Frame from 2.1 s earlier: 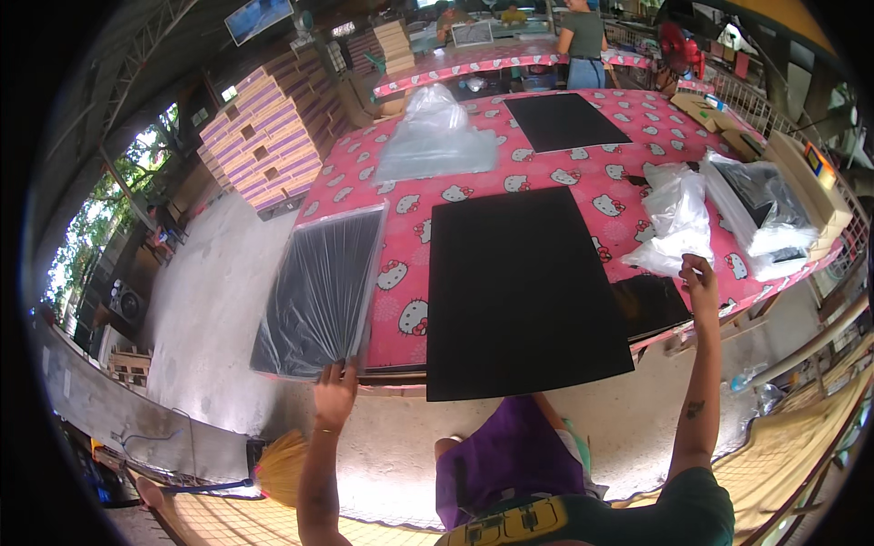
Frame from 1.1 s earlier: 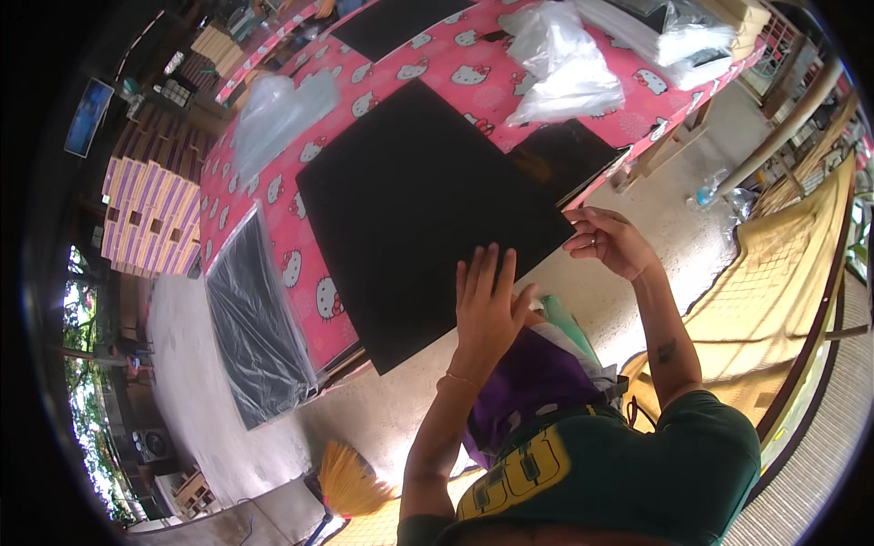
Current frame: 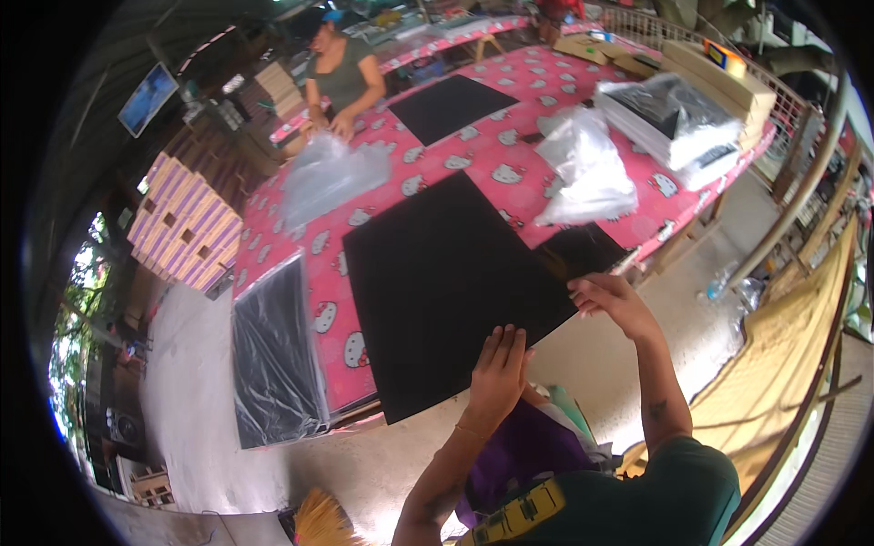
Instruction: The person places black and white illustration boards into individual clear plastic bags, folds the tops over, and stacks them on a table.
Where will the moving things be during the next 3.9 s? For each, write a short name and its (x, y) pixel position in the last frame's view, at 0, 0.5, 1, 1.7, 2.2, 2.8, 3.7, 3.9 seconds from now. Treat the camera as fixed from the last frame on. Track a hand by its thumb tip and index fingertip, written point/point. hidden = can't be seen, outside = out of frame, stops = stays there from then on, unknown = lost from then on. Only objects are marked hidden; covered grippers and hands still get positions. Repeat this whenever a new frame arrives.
black and white illustration board: (448, 287) (428, 325) stops
clear plastic bag: (584, 171) (606, 160) (498, 233) (560, 198) (472, 226) (309, 314) (369, 321) (384, 337)
crumpled clear plastic bags: (584, 168) (606, 157) (509, 224) (641, 187) (568, 195) (466, 194) (442, 237) (442, 237)
left hand: (529, 352)/(522, 333) (548, 377)/(543, 355) (516, 288)/(488, 255) (563, 223)/(548, 207) (390, 233)/(399, 236) (196, 384)/(201, 367) (401, 374)/(393, 367) (418, 401)/(410, 395)
right hand: (585, 285)/(578, 278) (585, 159)/(597, 159) (549, 188)/(529, 190) (720, 195)/(708, 183) (583, 199)/(577, 202) (446, 264)/(437, 230) (435, 364)/(431, 366) (428, 371)/(423, 371)

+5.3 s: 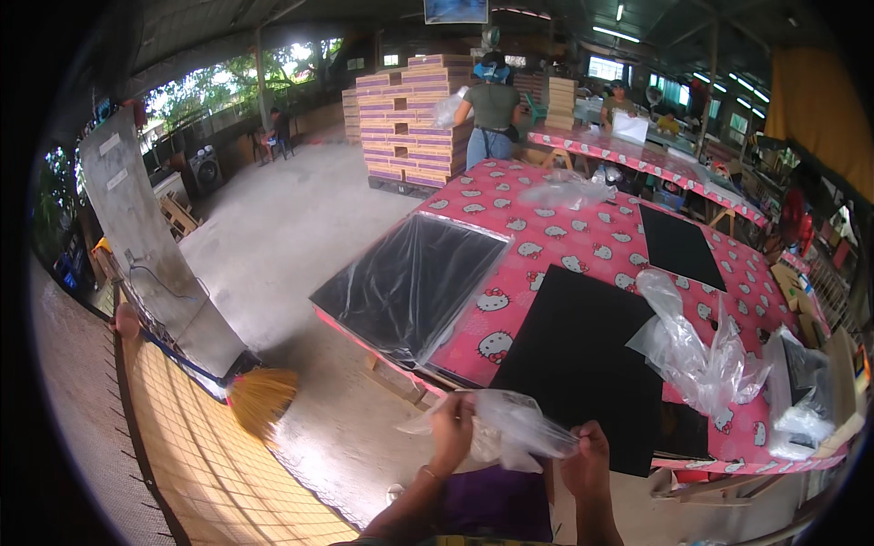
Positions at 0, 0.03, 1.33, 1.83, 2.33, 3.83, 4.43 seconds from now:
clear plastic bag: (503, 426) (511, 430) (565, 396) (547, 439) (558, 435) (545, 470) (555, 464)
left hand: (481, 405)/(478, 403) (473, 402)/(470, 400) (423, 389)/(421, 382) (438, 447)/(458, 428) (460, 415)/(480, 418) (461, 432)/(469, 410) (455, 426)/(450, 420)
right hand: (573, 443)/(572, 426) (579, 444)/(577, 425) (687, 410)/(697, 391) (700, 426)/(679, 423) (656, 433)/(672, 413) (637, 488)/(652, 464) (655, 485)/(659, 472)

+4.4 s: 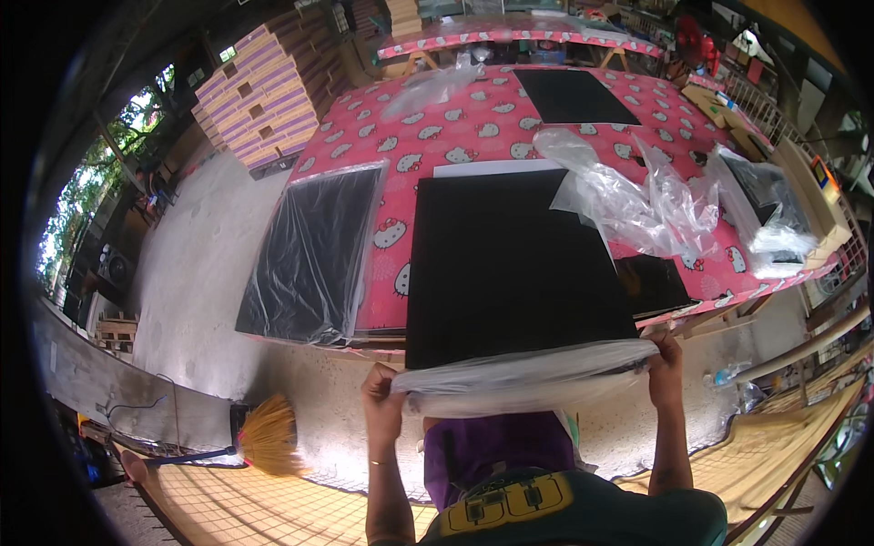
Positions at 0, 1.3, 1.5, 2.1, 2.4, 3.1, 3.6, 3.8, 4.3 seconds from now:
black and white illustration board: (512, 270) (471, 125) (486, 139) (477, 189) (473, 221) (451, 261) (450, 259) (449, 258) (434, 266)
clear plastic bag: (526, 378) (466, 90) (481, 117) (472, 176) (464, 216) (446, 261) (448, 260) (448, 256) (432, 265)
left hand: (408, 385)/(399, 382) (343, 207)/(352, 199) (363, 235)/(370, 230) (403, 278)/(404, 279) (363, 288)/(361, 286) (342, 277)/(346, 272) (355, 286)/(348, 278) (370, 291)/(349, 280) (356, 308)/(328, 292)
right hand: (647, 356)/(645, 340) (639, 146)/(633, 138) (628, 189)/(623, 187) (563, 239)/(558, 238) (545, 270)/(536, 263) (481, 378)/(475, 385) (470, 384)/(463, 386) (460, 384)/(452, 387) (453, 414)/(447, 419)

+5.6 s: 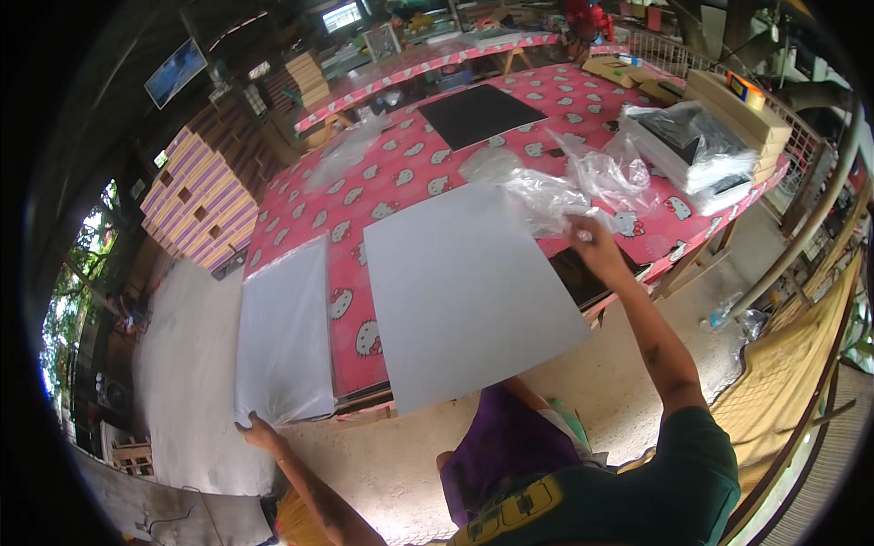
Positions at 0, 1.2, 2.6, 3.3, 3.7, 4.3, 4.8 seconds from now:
clear plastic bag: (608, 175) (416, 304) (408, 369) (468, 422) (456, 333) (476, 405) (477, 389)
left hand: (250, 414)/(237, 420) (344, 329)/(351, 318) (360, 343)/(358, 344) (429, 398)/(416, 353) (378, 386)/(379, 367) (353, 443)/(359, 432) (348, 412)/(372, 407)
right hand: (569, 233)/(571, 217) (488, 226)/(474, 218) (469, 346)/(467, 335) (477, 404)/(458, 408) (535, 275)/(517, 237) (583, 297)/(557, 299) (575, 280)/(553, 276)

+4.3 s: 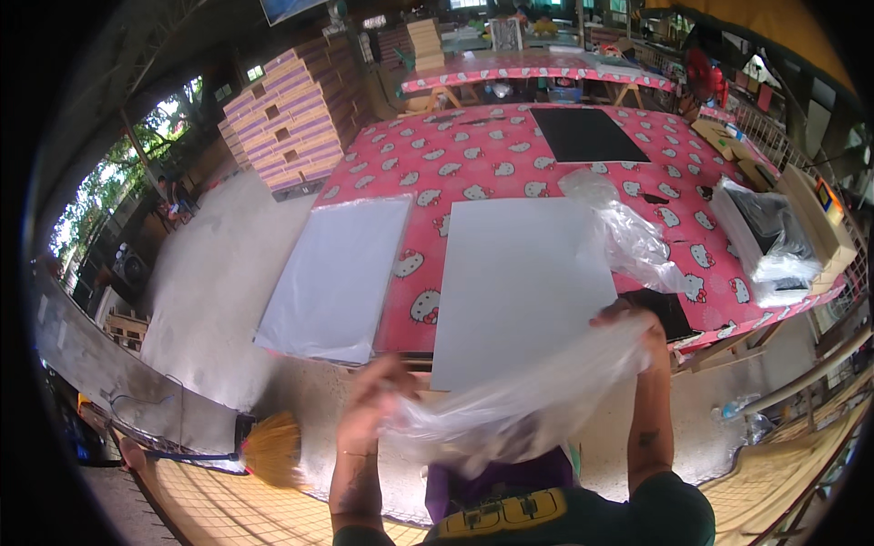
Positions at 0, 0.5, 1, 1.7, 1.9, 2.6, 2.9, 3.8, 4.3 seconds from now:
black and white illustration board: (523, 284) (523, 284) (523, 284) (523, 284) (523, 284) (533, 289) (541, 288) (500, 157) (486, 160)
clear plastic bag: (516, 403) (514, 391) (558, 376) (502, 385) (471, 393) (571, 364) (577, 362) (492, 94) (485, 146)
left hand: (398, 402)/(403, 393) (390, 370)/(415, 373) (434, 397)/(445, 393) (367, 391)/(379, 384) (332, 373)/(348, 367) (450, 394)/(426, 372) (445, 398)/(433, 377) (358, 156)/(363, 149) (405, 251)/(408, 257)
right hand: (647, 336)/(625, 330) (635, 320)/(615, 310) (663, 325)/(624, 301) (606, 348)/(589, 345) (598, 373)/(579, 383) (650, 373)/(646, 371) (658, 358)/(654, 354) (630, 135)/(621, 132) (574, 232)/(577, 226)

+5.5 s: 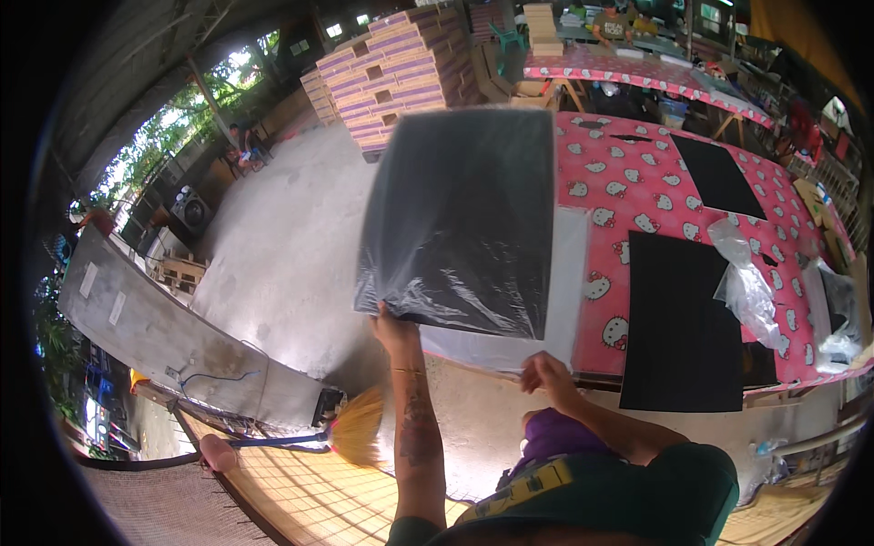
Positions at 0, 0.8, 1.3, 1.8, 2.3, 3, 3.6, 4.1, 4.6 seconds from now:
black and white illustration board: (462, 225) (515, 257) (515, 257) (515, 257) hidden hidden hidden hidden hidden
clear plastic bag: (462, 225) (515, 257) (515, 257) (515, 257) hidden hidden hidden hidden hidden
clear plastic bag: (410, 199) (410, 199) (410, 199) (410, 199) (410, 199) (410, 199) (349, 191) (403, 166) (444, 160)
clear plastic bag: hidden (497, 237) (497, 237) (497, 237) (497, 237) (497, 237) (497, 237) (497, 237) (482, 220)
left hand: (379, 300)/(378, 291) (386, 335)/(382, 331) (344, 302)/(347, 305) (340, 265)/(340, 268) (335, 220)/(331, 220) (347, 220)/(346, 222) (355, 215)/(358, 217) (405, 194)/(409, 194) (435, 187)/(438, 186)
right hand: (541, 357)/(528, 368) (502, 261)/(502, 258) (407, 261)/(410, 262) (420, 249)/(423, 254) (369, 206)/(374, 210) (335, 212)/(339, 212) (376, 222)/(377, 227) (460, 227)/(467, 231) (458, 215)/(459, 217)

